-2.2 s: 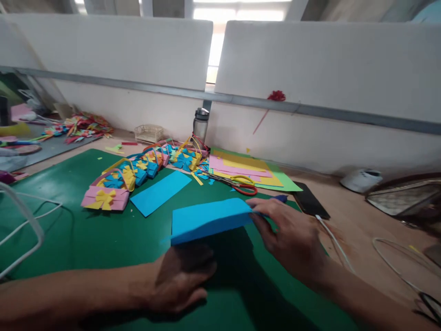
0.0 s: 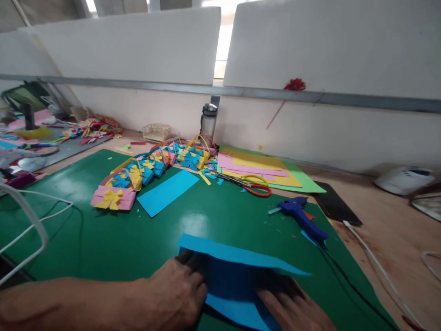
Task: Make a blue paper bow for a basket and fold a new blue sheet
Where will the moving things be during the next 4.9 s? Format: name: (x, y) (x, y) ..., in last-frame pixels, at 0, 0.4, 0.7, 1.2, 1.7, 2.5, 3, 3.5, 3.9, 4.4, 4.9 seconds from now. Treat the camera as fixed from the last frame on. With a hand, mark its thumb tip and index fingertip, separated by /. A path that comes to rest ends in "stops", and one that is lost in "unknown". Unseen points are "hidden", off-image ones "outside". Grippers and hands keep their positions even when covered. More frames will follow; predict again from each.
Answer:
large blue paper sheet: (236, 276) (238, 282) (230, 263) (228, 244) (226, 238) (222, 242) (226, 241) (226, 249) (226, 250) (225, 249) (228, 252)
left hand: (195, 301)/(195, 295) (191, 287)/(187, 294) (202, 273)/(191, 279) (200, 256)/(207, 246) outside/(231, 264) (229, 329)/(228, 265) (217, 278)/(229, 261) (220, 292)/(223, 260) (222, 305)/(221, 261) (219, 325)/(218, 261) (217, 328)/(218, 260)

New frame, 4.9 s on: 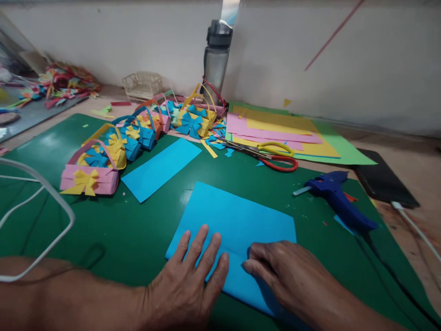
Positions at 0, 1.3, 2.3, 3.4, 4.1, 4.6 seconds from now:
large blue paper sheet: (238, 244) (233, 242) (230, 242) (230, 244) (239, 245) (235, 242)
left hand: (224, 329)/(226, 255) outside/(227, 265) outside/(233, 271) outside/(234, 274) outside/(235, 268) outside/(236, 272)
right hand: (245, 258)/(262, 279) (259, 271)/(271, 287) (266, 281)/(279, 292) (293, 294)/(294, 293) (288, 270)/(274, 265) (262, 321)/(240, 276)

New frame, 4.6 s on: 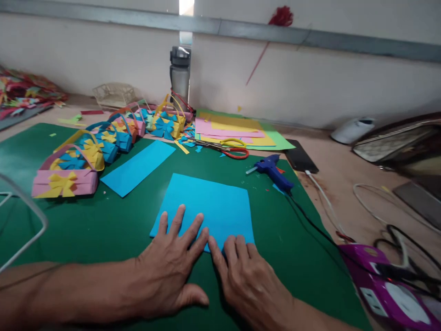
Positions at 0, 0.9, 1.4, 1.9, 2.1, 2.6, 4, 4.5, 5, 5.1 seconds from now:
large blue paper sheet: (206, 211) (208, 213) (209, 213) (208, 214) (208, 213) (206, 212) (210, 213) (208, 214) (229, 203) (226, 206)
left hand: (213, 307)/(209, 234) (225, 327)/(229, 246) (170, 294)/(181, 235) (145, 252)/(150, 232) (186, 270)/(195, 248) (195, 292)/(210, 255) (168, 269)/(180, 245) (136, 252)/(149, 237) (196, 237)/(190, 257) (208, 232)/(199, 251)
right hand: (228, 258)/(211, 235) (248, 268)/(231, 248) (243, 261)/(227, 249) (243, 265)/(227, 248) (234, 269)/(214, 246) (246, 277)/(224, 256) (263, 270)/(234, 256) unknown

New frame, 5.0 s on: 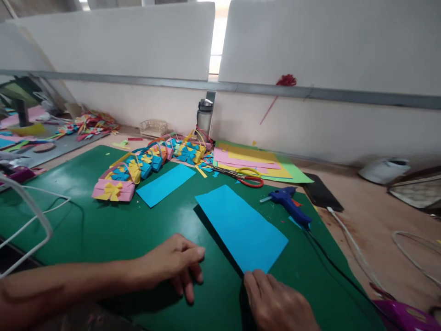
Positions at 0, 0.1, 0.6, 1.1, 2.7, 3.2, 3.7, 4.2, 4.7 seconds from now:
large blue paper sheet: (241, 228) (238, 229) (223, 221) (230, 250) (231, 251) (226, 253) (223, 248) (224, 237) (229, 241)
left hand: (209, 250)/(202, 272) (221, 247)/(211, 268) (202, 204)/(201, 207) (219, 216)/(230, 209) (218, 238)/(230, 238) (217, 235)/(228, 241) (219, 234)/(232, 236) (233, 274)/(231, 241) (236, 297)/(229, 241)

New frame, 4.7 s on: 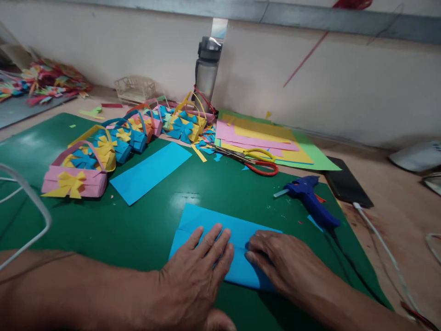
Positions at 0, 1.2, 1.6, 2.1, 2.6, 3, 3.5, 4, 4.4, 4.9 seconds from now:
left hand: outside/(233, 247) (227, 287)/(233, 244) (215, 253)/(208, 257) (218, 242)/(211, 246) (239, 319)/(228, 241) stops
right hand: (250, 249)/(258, 265) (259, 289)/(264, 284) (258, 296)/(267, 287) (253, 272)/(262, 264) (248, 259)/(262, 266) (241, 254)/(262, 265) (242, 252)/(262, 262) (243, 253)/(264, 263) (243, 252)/(261, 264) (242, 254)/(259, 269)

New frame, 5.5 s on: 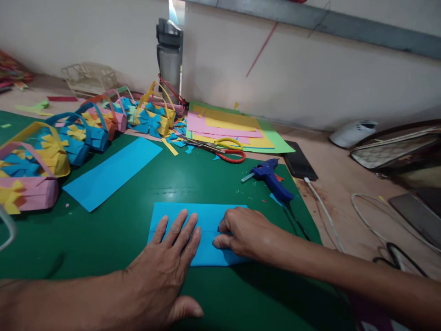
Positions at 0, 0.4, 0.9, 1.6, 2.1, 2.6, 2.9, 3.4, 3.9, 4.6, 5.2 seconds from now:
large blue paper sheet: (203, 234) (204, 233) (204, 230) (206, 230) (205, 231) (205, 230) (205, 231) (204, 225) (205, 225) (188, 225) (187, 229)
left hand: (205, 314)/(201, 235) (208, 314)/(205, 237) (207, 313)/(207, 234) (167, 327)/(185, 239) (194, 325)/(199, 255) outside/(208, 262) (162, 329)/(176, 262) (126, 283)/(139, 264) (152, 265)/(150, 262) (188, 234)/(197, 211) (191, 249)/(203, 219)
right hand: (220, 242)/(232, 249) (223, 240)/(238, 248) (222, 238)/(215, 237) (222, 256)/(211, 243) (224, 256)/(218, 250) (224, 262)/(215, 245) (223, 259)/(211, 238) (224, 260)/(211, 246) (222, 249)/(215, 241) (200, 267)/(196, 248) (227, 206)/(232, 237)

